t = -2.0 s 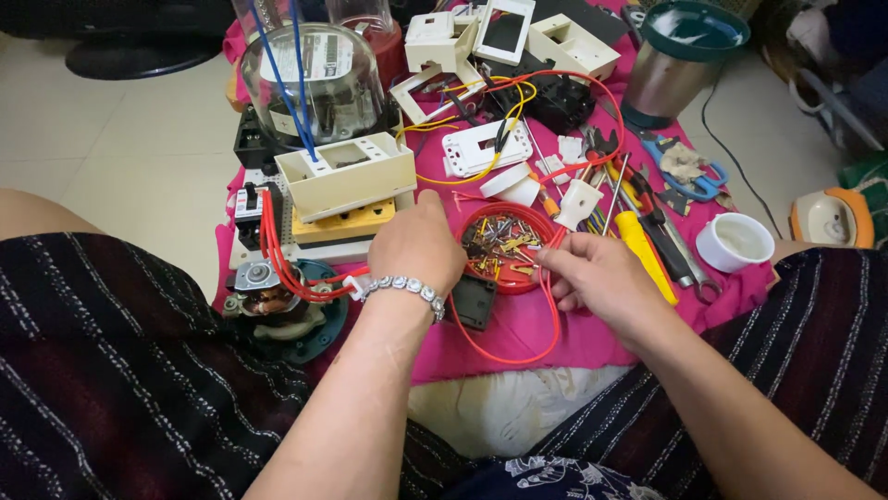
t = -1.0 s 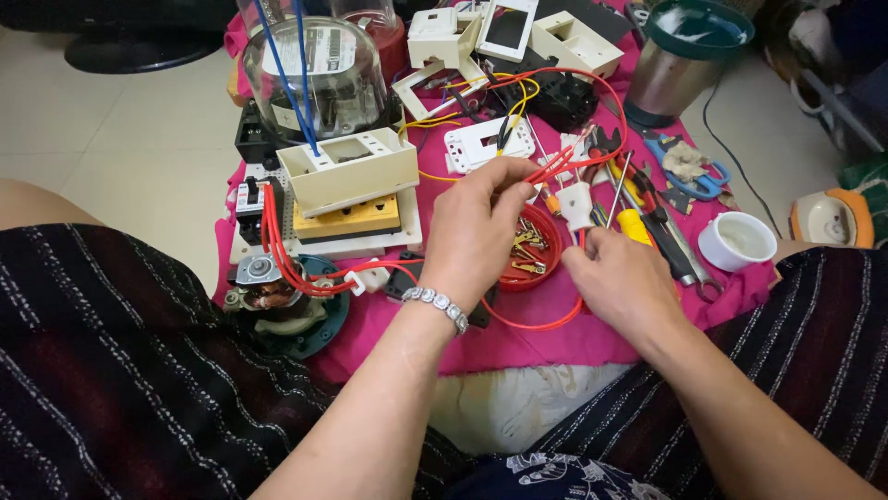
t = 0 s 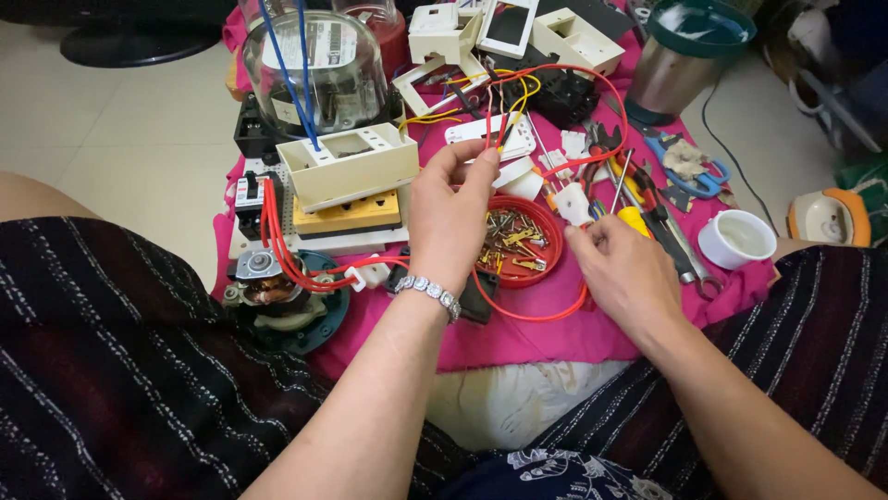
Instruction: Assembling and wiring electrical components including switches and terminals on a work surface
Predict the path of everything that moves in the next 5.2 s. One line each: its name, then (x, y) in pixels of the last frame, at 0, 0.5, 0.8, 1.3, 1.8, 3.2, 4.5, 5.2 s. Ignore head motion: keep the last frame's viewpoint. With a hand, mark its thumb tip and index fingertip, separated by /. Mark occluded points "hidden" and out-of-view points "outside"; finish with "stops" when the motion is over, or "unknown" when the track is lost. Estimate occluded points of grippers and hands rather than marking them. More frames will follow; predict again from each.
red cord with white plug: (541, 318) (533, 323) (533, 325) (535, 325) (535, 329) (535, 323) (572, 355) (572, 355)
white round lamp socket: (519, 178) (519, 178) (519, 178) (519, 178) (519, 178) (519, 178) (438, 132) (416, 137)
left hand: (491, 157)/(490, 150) (495, 163)/(493, 149) (492, 164)/(488, 151) (483, 165)/(480, 153) (468, 175)/(461, 156) (481, 184)/(457, 163) (469, 179)/(450, 161) (470, 181)/(452, 164)
right hand: (574, 237)/(583, 252) (573, 236)/(587, 246) (571, 240)/(581, 248) (573, 244)/(577, 248) (574, 247)/(576, 249) (572, 246)/(573, 248) (501, 144)/(523, 113) (498, 163)/(522, 151)

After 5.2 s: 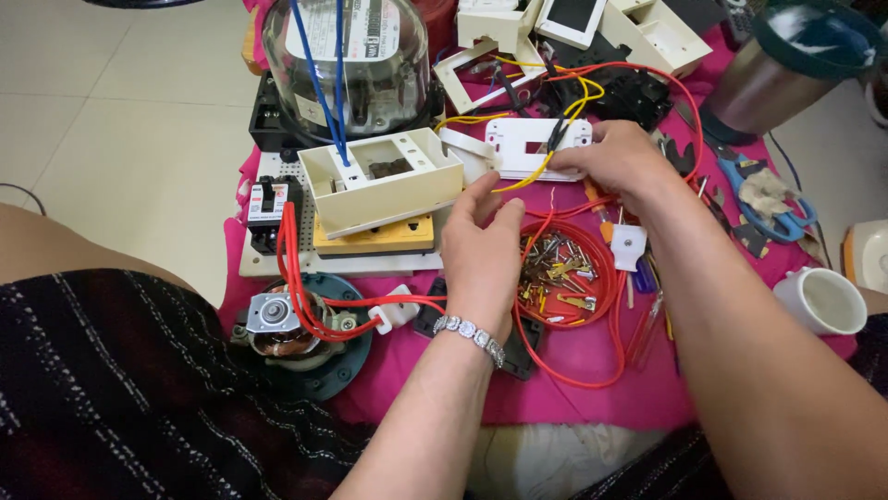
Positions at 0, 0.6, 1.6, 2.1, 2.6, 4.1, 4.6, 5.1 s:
white switch faceplate: (538, 149) (680, 119) (557, 114) stops
cream wall box with white cover plate: (495, 22) (495, 22) (499, 15) (496, 2) outside outside stops
small cream switch cover: hidden hidden hidden hidden hidden (637, 41) outside (506, 97)
left hand: (520, 204)/(496, 178) (511, 212)/(495, 179) (535, 146)/(513, 125) (515, 89)/(489, 81) (510, 88)/(489, 78) (523, 62)/(488, 44) (526, 82)/(510, 68) (524, 86)/(510, 90)
right hand: (543, 169)/(569, 155) (702, 103)/(699, 105) (532, 59)/(539, 33) (505, 58)/outside outside (630, 77)/(629, 56) outside (601, 56)/(592, 48)

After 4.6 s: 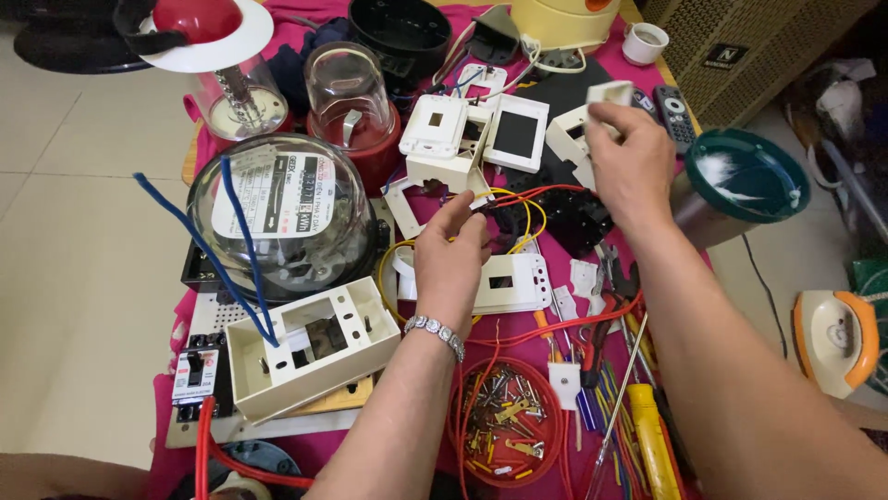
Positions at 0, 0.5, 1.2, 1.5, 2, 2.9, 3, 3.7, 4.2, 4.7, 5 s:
small cream switch cover: (609, 100) (463, 228) (447, 243) (458, 256) (460, 256) (477, 269) (477, 267) (445, 264) (451, 320) (452, 387) (447, 413)
black switch base plate: hidden (543, 193) (522, 179) (524, 177) (539, 161) (554, 131) (523, 159) (424, 208) (441, 254) (458, 324) (458, 357)
small black and metal switch toggle: hidden hidden hidden hidden hidden hidden hidden hidden (514, 244) (523, 322) (527, 335)
left hand: (482, 219)/(468, 195) (479, 225)/(468, 215) (453, 238)/(416, 218) (461, 231)/(434, 231) (447, 244)/(443, 207) (476, 228)/(470, 214) (472, 210)/(460, 212) (412, 204)/(404, 226) (411, 251)/(439, 265) (418, 320)/(438, 319) (424, 352)/(450, 354)
right hand: (594, 128)/(591, 108) (559, 173)/(552, 162) (534, 187)/(545, 168) (538, 182)/(542, 162) (553, 162)/(563, 140) (583, 132)/(600, 121) (550, 150)/(561, 138) (481, 239)/(479, 238) (513, 254)/(509, 234) (527, 341)/(540, 307) (546, 353)/(545, 325)

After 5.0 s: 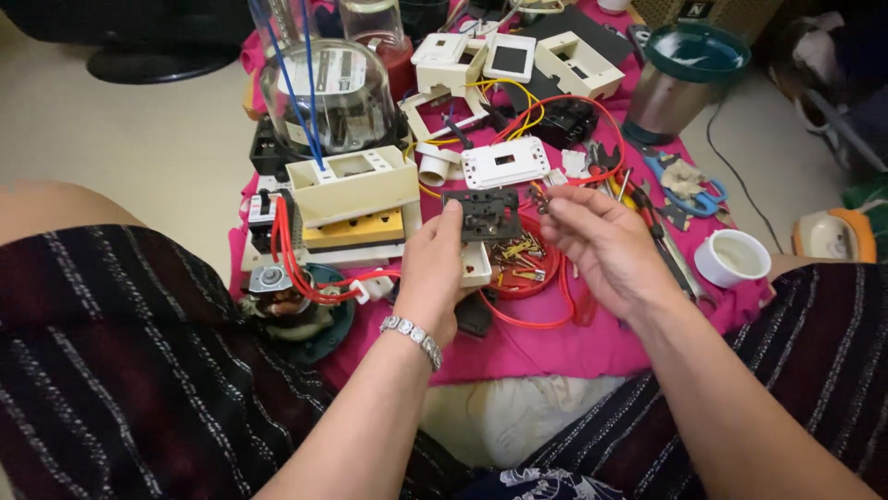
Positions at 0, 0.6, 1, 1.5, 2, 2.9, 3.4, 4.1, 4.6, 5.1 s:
small cream switch cover: (475, 262) (486, 286) (493, 291) (517, 297) (518, 296) (514, 294) (515, 294) (504, 295) stops
black switch base plate: (483, 214) (505, 242) (511, 240) (527, 230) (525, 226) (531, 243) (535, 243) (532, 254) (526, 249) (522, 256)
small black and metal switch toggle: (540, 197) (546, 209) (553, 217) (540, 218) hidden hidden hidden hidden hidden hidden
left hand: (457, 201)/(475, 220) (470, 218)/(485, 236) (481, 227)/(498, 245) (518, 249)/(523, 270) (510, 244)/(526, 246) (509, 233)/(521, 241) (514, 231)/(523, 246) (506, 234)/(512, 245) (492, 223)/(504, 244) (515, 235)/(509, 253)
right hand: (556, 206)/(554, 190) (573, 218)/(564, 204) (564, 214)/(572, 216) (539, 229)/(553, 231) (518, 237)/(539, 238) (560, 230)/(561, 214) (558, 231)/(563, 223) (547, 245)/(555, 233) (554, 243)/(548, 218) (540, 250)/(537, 221)

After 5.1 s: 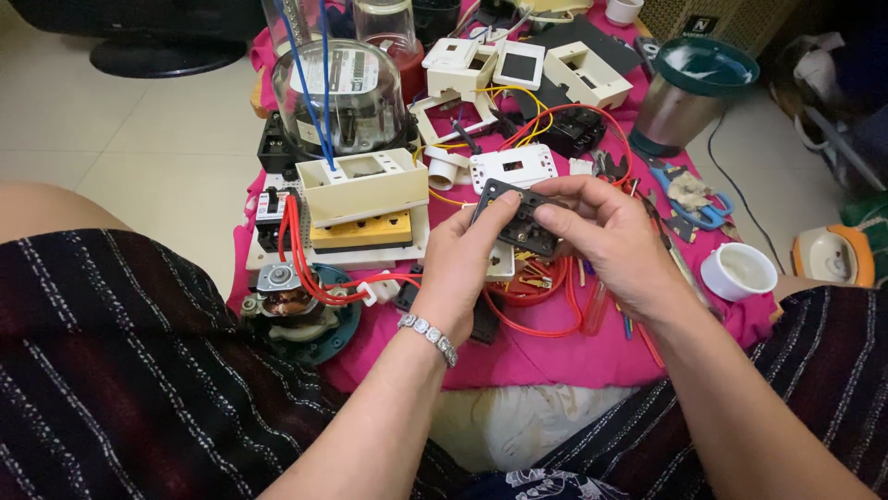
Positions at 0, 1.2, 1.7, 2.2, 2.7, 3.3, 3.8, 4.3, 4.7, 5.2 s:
small cream switch cover: (499, 261) (500, 255) (498, 251) (499, 250) (499, 253) (499, 251) (496, 243) stops
black switch base plate: (522, 218) (513, 212) (511, 208) (510, 205) (510, 212) (510, 210) (514, 198) (515, 198) (519, 199) (516, 205)
right hand: (540, 210)/(536, 184) (537, 205)/(530, 175) (531, 206)/(517, 177) (534, 197)/(519, 170) (531, 200)/(521, 179) (532, 198)/(515, 180) (557, 176)/(535, 171) (544, 188)/(533, 167) (544, 186)/(537, 159) (540, 193)/(532, 170)

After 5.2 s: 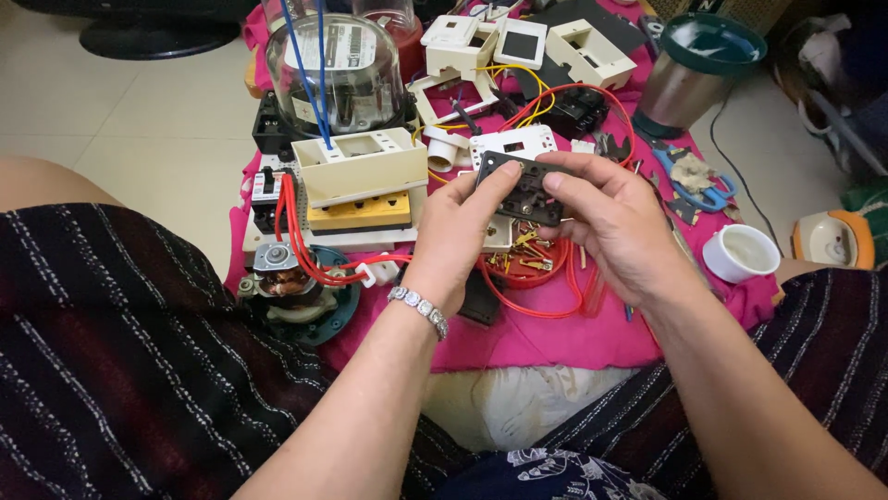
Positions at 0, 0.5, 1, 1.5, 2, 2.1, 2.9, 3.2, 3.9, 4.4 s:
small cream switch cover: (497, 232) (496, 230) (491, 229) (488, 223) (490, 231) (491, 230) (487, 219) (470, 198) (462, 210) hidden
black switch base plate: (522, 189) (510, 178) (507, 177) (514, 173) (521, 170) (521, 169) (536, 162) (587, 170) (574, 179) (520, 181)
left hand: (522, 170)/(518, 185) (514, 165)/(504, 189) (485, 148)/(504, 183) (463, 142)/(488, 161) (501, 177)/(497, 180) (503, 179)/(498, 180) (479, 170)/(491, 164) (460, 199)/(447, 132) (458, 214)/(462, 164) (504, 169)/(489, 172)
right hand: (547, 176)/(539, 153) (543, 178)/(540, 161) (536, 183)/(524, 164) (540, 182)/(531, 162) (547, 187)/(544, 165) (544, 187)/(542, 165) (555, 185)/(558, 157) (599, 185)/(606, 167) (589, 190)/(592, 177) (538, 200)/(538, 175)

